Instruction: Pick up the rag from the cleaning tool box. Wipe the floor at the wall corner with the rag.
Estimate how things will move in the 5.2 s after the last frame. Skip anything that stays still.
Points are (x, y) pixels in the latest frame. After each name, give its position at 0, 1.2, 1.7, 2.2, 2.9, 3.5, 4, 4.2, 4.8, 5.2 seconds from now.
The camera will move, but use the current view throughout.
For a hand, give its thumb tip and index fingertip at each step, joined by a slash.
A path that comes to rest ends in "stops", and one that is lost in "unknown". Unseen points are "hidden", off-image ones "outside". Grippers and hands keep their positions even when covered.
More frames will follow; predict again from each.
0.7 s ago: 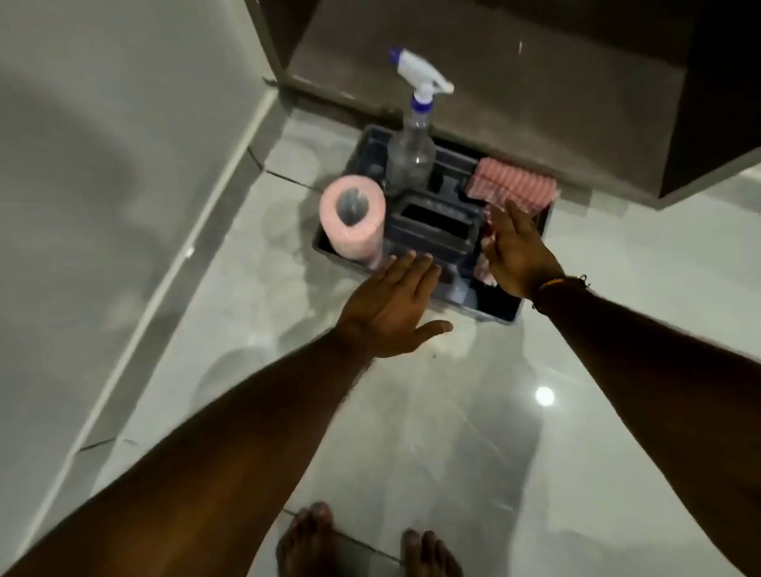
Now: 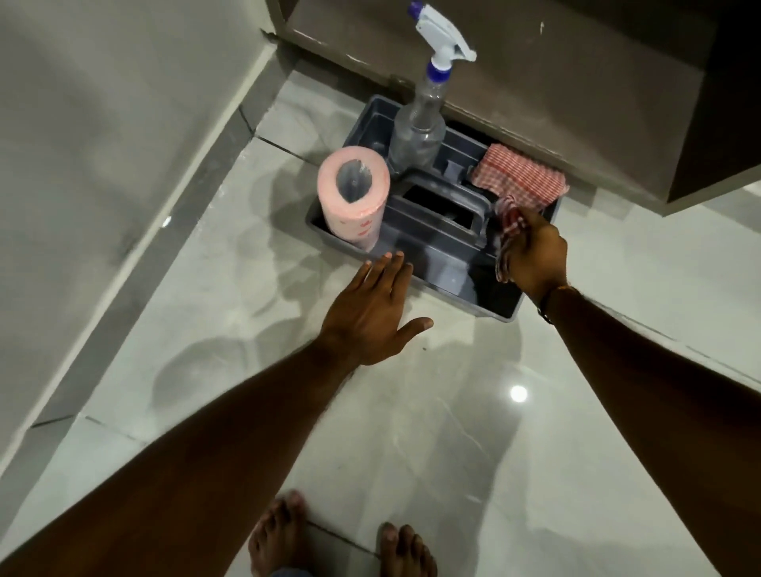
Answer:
red and white striped rag: (508, 236) (233, 281) (261, 132) (162, 293) (124, 360) (241, 156) (175, 273) (133, 343) (102, 390) (173, 273)
left hand: (430, 317)/(406, 261) (209, 407)/(158, 379) (213, 411)/(158, 379) (200, 408)/(142, 388) (177, 421)/(114, 410) (177, 416)/(108, 405) (175, 418)/(105, 412) (167, 421)/(105, 423) (166, 426)/(107, 425) (173, 421)/(97, 420)
right hand: (520, 232)/(510, 215) (249, 316)/(229, 290) (260, 168)/(257, 129) (183, 328)/(150, 309) (159, 375)/(116, 374) (250, 193)/(240, 154) (196, 308)/(168, 283) (150, 396)/(116, 362) (131, 414)/(97, 405) (204, 296)/(160, 284)

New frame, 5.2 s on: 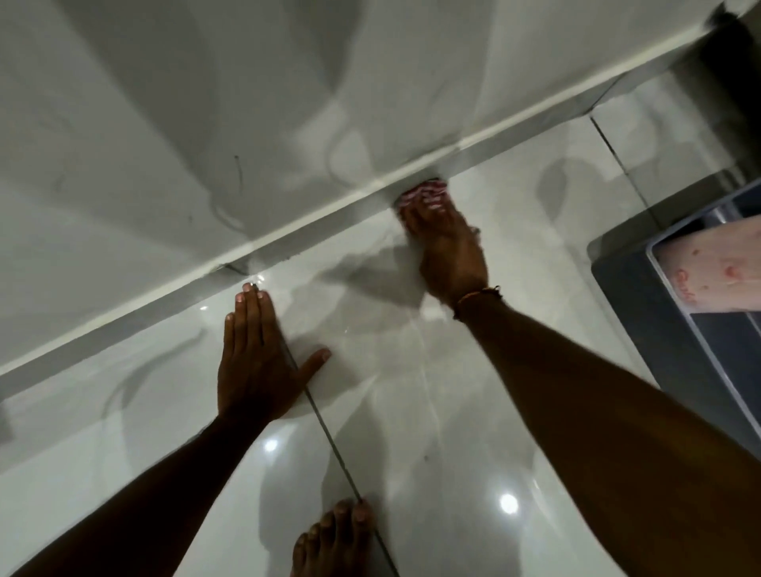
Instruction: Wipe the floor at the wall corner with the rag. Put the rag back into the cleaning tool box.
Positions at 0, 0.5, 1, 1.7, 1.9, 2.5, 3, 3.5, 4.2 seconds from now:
red and white striped rag: (426, 200) (594, 122) (390, 219) (421, 175) (534, 121) (434, 172) (254, 261) (589, 390) outside
left hand: (324, 349)/(258, 296) (326, 349)/(259, 297) (324, 350)/(258, 297) (302, 336)/(235, 281) (305, 339)/(232, 277) (307, 340)/(234, 282) (298, 344)/(238, 291) (509, 481)/(470, 362) (707, 459)/(752, 382)
right hand: (436, 244)/(406, 203) (564, 161)/(585, 114) (396, 262)/(376, 222) (422, 206)/(405, 184) (529, 165)/(510, 136) (423, 216)/(423, 168) (277, 292)/(249, 274) (617, 423)/(584, 371) outside

